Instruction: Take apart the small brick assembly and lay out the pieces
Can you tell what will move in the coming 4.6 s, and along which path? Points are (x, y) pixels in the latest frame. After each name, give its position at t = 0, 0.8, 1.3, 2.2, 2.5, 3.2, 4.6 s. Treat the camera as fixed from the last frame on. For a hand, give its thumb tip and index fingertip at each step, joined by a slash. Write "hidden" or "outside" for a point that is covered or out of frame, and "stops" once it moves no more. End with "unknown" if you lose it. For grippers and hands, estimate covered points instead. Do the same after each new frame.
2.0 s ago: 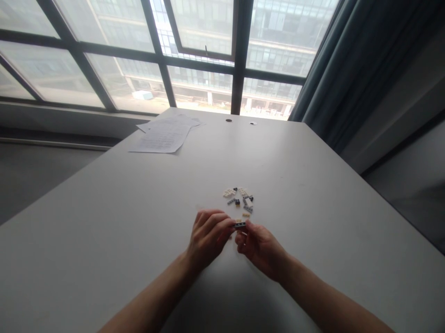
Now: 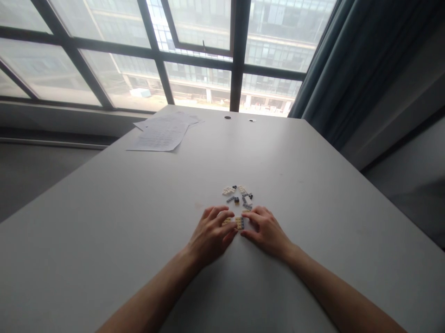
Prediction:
left hand: (236, 228)/(239, 227) (236, 228)/(239, 227) (236, 228)/(239, 227) (230, 221)/(232, 222) (230, 218)/(231, 216) (235, 190)/(237, 185) (252, 227)/(255, 215)
right hand: (242, 232)/(240, 215) (243, 230)/(240, 216) (242, 232)/(240, 219) (251, 218)/(249, 211) (252, 217)/(249, 213) (253, 217)/(250, 215) (257, 215)/(256, 229)

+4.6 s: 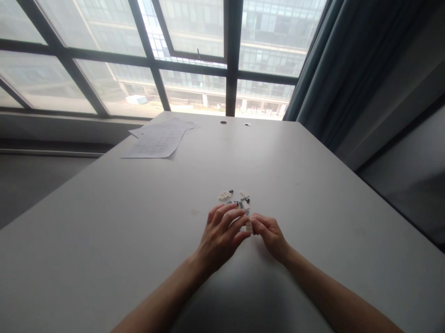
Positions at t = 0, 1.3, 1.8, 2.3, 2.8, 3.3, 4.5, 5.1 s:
cream rectangular plate: (249, 227) (248, 240) (247, 232) (247, 233) (246, 234) hidden (244, 228) (246, 245)
left hand: (248, 232)/(250, 220) (247, 242)/(251, 230) (247, 240)/(248, 228) (249, 239)/(251, 229) (246, 238)/(249, 228) (245, 234)/(249, 224) (244, 234)/(247, 225) (242, 232)/(248, 229)
right hand: (253, 220)/(252, 234) (248, 233)/(247, 243) (243, 236)/(252, 239) (245, 235)/(244, 241) (245, 233)/(243, 236) (245, 229)/(247, 221) (248, 226)/(248, 222) (241, 232)/(239, 226)

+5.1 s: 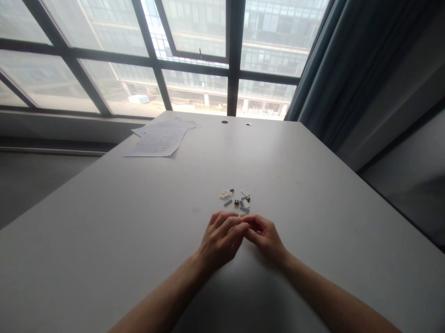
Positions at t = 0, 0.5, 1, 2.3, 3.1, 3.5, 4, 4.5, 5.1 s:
cream rectangular plate: (247, 244) (249, 259) (250, 235) (263, 222) (262, 212) stops
long gray brick: (228, 203) (228, 203) (228, 203) (228, 203) (237, 199) (241, 197) (252, 224) (247, 228) (248, 228)
left hand: (243, 231)/(249, 228) (232, 220)/(237, 217) (222, 212)/(225, 209) (225, 236)/(229, 218) (227, 238)/(225, 225) stops
right hand: (242, 230)/(240, 224) (245, 235)/(244, 229) (252, 237)/(249, 238) (260, 226)/(257, 218) (224, 203)/(226, 201) (243, 194)/(241, 194) (254, 230)/(252, 222) (248, 234)/(245, 225) (257, 204)/(252, 198)

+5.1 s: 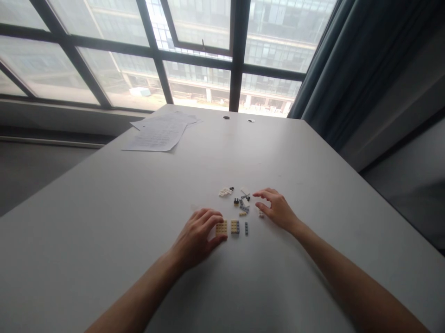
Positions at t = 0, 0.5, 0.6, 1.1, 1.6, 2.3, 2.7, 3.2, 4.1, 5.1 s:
white studded plate: (227, 191) (227, 191) (227, 191) (255, 210) (255, 217) (254, 226) (253, 228) (252, 228) hidden hidden
gray studded plate: (245, 209) (245, 209) (245, 209) (245, 209) (245, 209) (245, 209) (245, 209) (245, 209) (247, 208) (253, 227)
left hand: (225, 234)/(223, 225) (224, 233)/(224, 225) (225, 233)/(224, 226) (227, 236)/(228, 229) (248, 268)/(253, 243) (248, 267)/(252, 244) unknown
right hand: (257, 203)/(252, 197) (232, 192)/(222, 189) (231, 192)/(223, 190) (254, 216)/(249, 208) (256, 232)/(260, 228) (259, 233)/(252, 230) (255, 233)/(250, 229) (256, 233)/(251, 224) (253, 217)/(247, 212) (259, 233)/(255, 225)

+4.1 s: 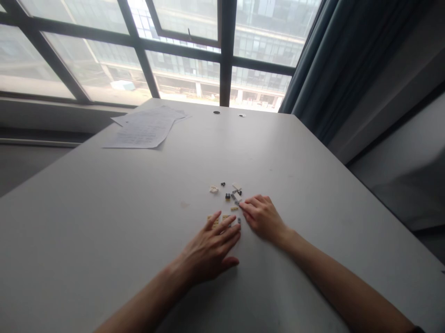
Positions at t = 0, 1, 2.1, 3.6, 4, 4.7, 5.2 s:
gray studded plate: (238, 203) (244, 221) stops
right hand: (244, 212)/(238, 207) (251, 227)/(246, 219) (259, 225)/(256, 225) (253, 230)/(246, 218) (249, 229)/(243, 219) (249, 227)/(241, 220) (263, 211)/(256, 203)

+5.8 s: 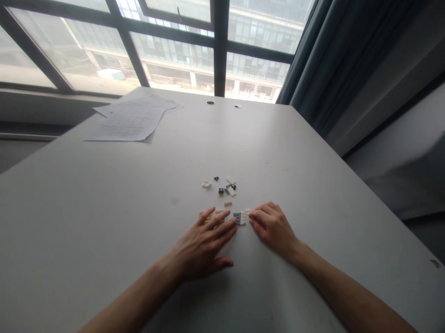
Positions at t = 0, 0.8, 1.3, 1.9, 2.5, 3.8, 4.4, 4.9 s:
right hand: (252, 219)/(248, 219) (257, 209)/(255, 207) (251, 222)/(249, 215) (249, 222)/(245, 215) stops

